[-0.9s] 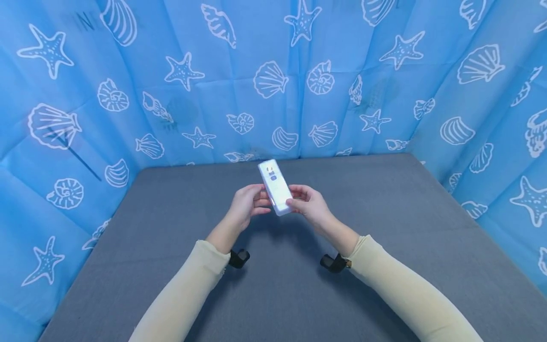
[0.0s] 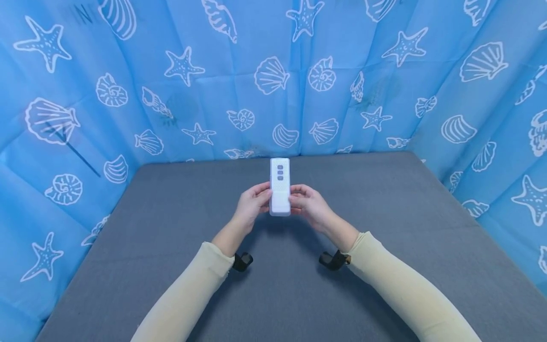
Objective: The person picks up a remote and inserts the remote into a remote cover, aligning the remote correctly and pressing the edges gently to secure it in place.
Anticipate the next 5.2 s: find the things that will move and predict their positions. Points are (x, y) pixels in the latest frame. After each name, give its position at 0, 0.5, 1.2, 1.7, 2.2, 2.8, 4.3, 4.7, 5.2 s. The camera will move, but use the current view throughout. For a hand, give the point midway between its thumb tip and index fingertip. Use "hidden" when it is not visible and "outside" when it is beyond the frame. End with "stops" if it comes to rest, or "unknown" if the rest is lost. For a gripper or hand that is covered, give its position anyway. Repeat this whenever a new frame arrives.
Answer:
white remote in clear cover: (279, 187) (280, 190) (279, 194) (282, 199) (284, 202) (281, 198) (278, 187) stops
right hand: (294, 192) (293, 192) (293, 185) (296, 173) (299, 175) (292, 184) (291, 188) stops

